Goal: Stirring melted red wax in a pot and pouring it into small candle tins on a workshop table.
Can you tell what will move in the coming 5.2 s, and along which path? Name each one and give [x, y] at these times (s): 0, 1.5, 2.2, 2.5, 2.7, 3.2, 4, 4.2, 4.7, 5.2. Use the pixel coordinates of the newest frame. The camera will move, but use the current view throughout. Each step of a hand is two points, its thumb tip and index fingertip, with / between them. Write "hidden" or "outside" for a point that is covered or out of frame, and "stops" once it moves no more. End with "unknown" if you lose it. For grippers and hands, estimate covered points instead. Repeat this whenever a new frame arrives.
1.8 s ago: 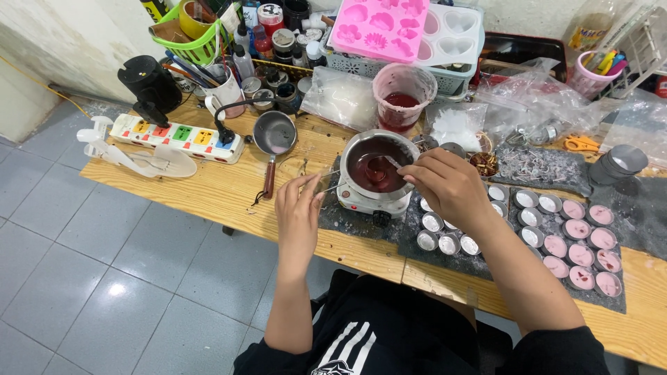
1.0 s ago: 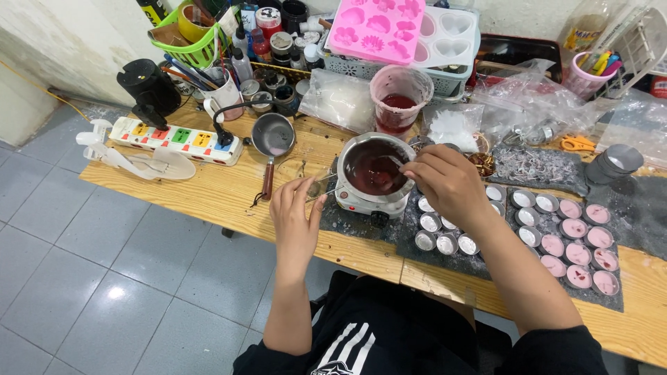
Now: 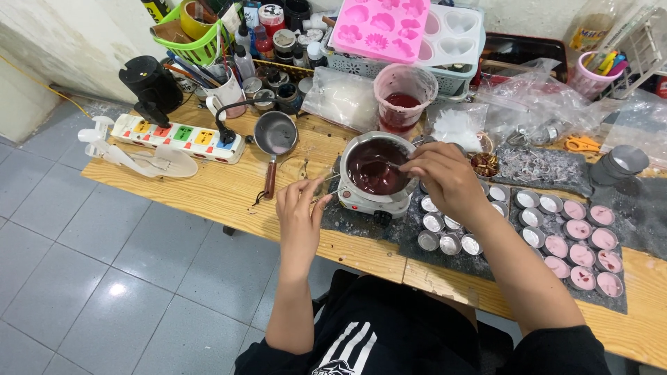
metal spoon: [395, 167] [404, 161] [413, 166] stops
metal tweezers: hidden [458, 221] [458, 221] [458, 221] [460, 215] [488, 173] [374, 164] [384, 158] [386, 162] [381, 164]
small metal candle tin: [367, 176] [367, 176] [367, 176] [367, 176] [367, 176] [367, 176] [365, 167] [376, 160] [378, 160] [375, 165]
right hand: [409, 170]/[407, 166] [439, 139]/[426, 147] [435, 147]/[429, 152] [461, 176]/[465, 172] [461, 222]/[470, 211] [494, 182]/[502, 176] [399, 165]/[405, 166] [410, 159]/[417, 158] [406, 165]/[418, 160] [413, 170]/[413, 167]

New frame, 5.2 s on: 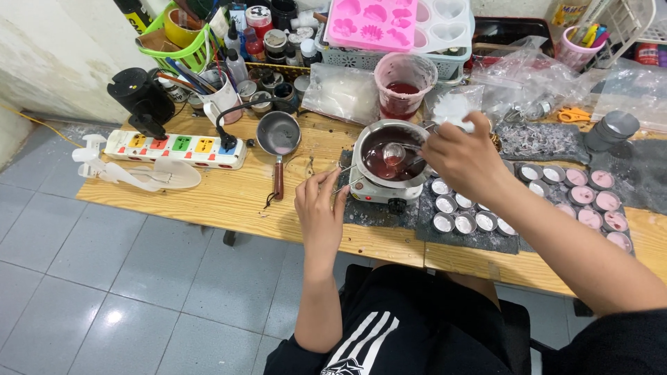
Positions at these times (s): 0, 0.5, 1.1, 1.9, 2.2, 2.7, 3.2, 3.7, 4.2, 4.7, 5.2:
metal tweezers: [414, 148] [456, 180] [457, 176] [480, 174] [562, 161] [625, 183] [624, 186] [610, 203] [638, 191] [517, 135] [441, 151]
small metal candle tin: [393, 153] [440, 168] [423, 165] [438, 161] [516, 153] [580, 189] [572, 192] stops
small metal candle tin: [566, 211] [566, 211] [566, 211] [566, 211] [566, 211] [566, 211] [566, 211] [569, 212] [574, 193] [453, 144] [404, 156]
right hand: [429, 155]/[429, 152] [461, 182]/[466, 182] [455, 181]/[463, 182] [475, 176]/[481, 177] [556, 169]/[564, 173] [624, 197]/[621, 199] [601, 193]/[612, 196] [605, 208]/[607, 208] [628, 200]/[632, 195] [492, 139]/[501, 138] [434, 158]/[447, 157]

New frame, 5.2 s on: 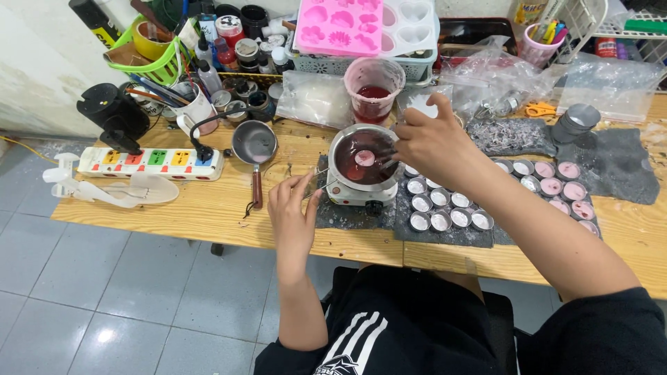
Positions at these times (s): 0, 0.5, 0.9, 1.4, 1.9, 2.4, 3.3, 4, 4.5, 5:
metal spoon: [390, 159] [390, 159] [390, 159] [405, 157] [392, 139] [384, 143] [398, 154] [374, 151] [366, 154] [379, 157]
metal tweezers: [390, 152] [460, 160] [447, 192] [455, 210] stops
right hand: [398, 159]/[410, 157] [452, 173]/[457, 159] [448, 203]/[451, 191] [410, 166]/[408, 144] [409, 135]/[408, 134] [398, 147]/[398, 144] [403, 128]/[412, 126] [363, 127]/[375, 123] [375, 157]/[372, 150] [392, 162]/[391, 157]

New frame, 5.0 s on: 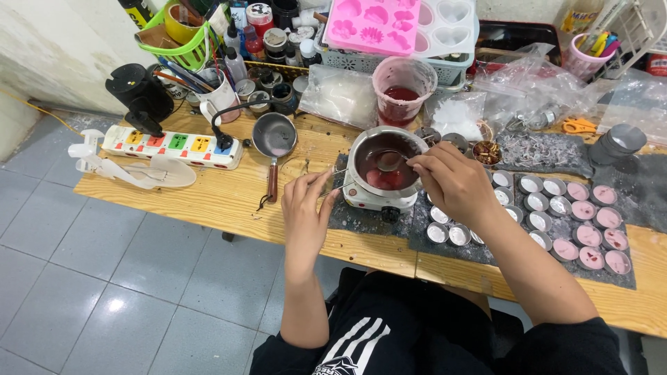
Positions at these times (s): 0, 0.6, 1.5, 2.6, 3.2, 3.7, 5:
metal spoon: [402, 159] [395, 163] [404, 161] [407, 155] [410, 162] [420, 163] [421, 142]
right hand: [416, 166]/[415, 161] [404, 179]/[404, 171] [421, 175]/[415, 167] [425, 169]/[417, 163] [428, 169]/[425, 166] [431, 167]/[430, 161] [445, 143]/[438, 142]

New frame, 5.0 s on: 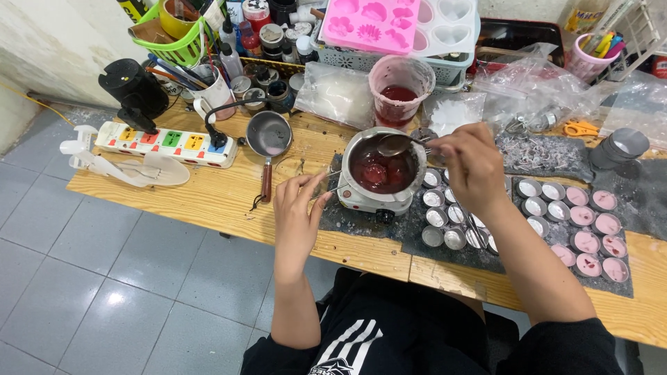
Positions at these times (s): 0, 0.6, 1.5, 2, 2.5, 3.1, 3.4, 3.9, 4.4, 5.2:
metal spoon: [415, 144] [411, 161] [402, 156] [397, 158] [404, 158] [409, 177] [404, 174] [409, 152] [406, 174] [411, 188]
small metal candle tin: [374, 174] [374, 174] [374, 174] [374, 174] [374, 174] [374, 174] [374, 174] [382, 160] [378, 163] [372, 166]
small pink wax piece with wick: hidden hidden hidden hidden hidden hidden hidden hidden [391, 167] [374, 156]
right hand: [439, 145]/[432, 144] [423, 165]/[422, 163] [414, 168]/[412, 163] [415, 173]/[410, 165] [420, 172]/[415, 165] [418, 166]/[422, 168] [423, 155]/[414, 165] [438, 142]/[431, 146] [416, 167]/[413, 171] [470, 163]/[471, 157]

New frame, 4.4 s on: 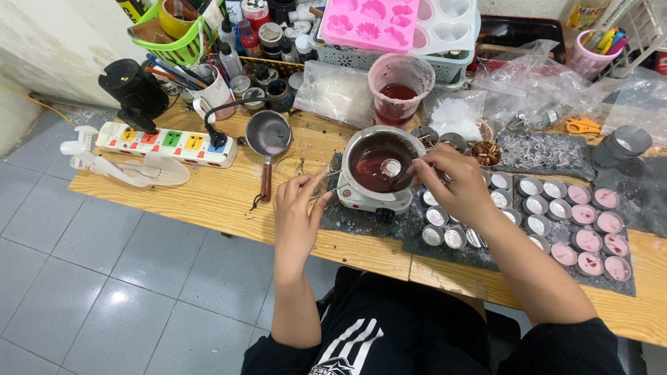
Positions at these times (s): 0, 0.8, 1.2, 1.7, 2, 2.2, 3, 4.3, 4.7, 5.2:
metal spoon: [406, 173] [411, 187] stops
metal tweezers: [474, 234] [474, 234] [467, 217] [444, 168] [384, 156] [371, 155] [440, 150] [601, 141] [409, 166] [392, 160]
small pink wax piece with wick: [391, 167] [374, 155] [374, 155] [374, 155] [374, 155] [372, 154] hidden hidden hidden hidden
right hand: [416, 167]/[413, 170] [471, 162]/[472, 156] [465, 218]/[481, 215] [463, 171]/[469, 159] [409, 151]/[411, 142] [399, 149]/[404, 144] [459, 143]/[466, 140] [588, 143]/[592, 144] [432, 162]/[435, 157] [422, 160]/[423, 155]

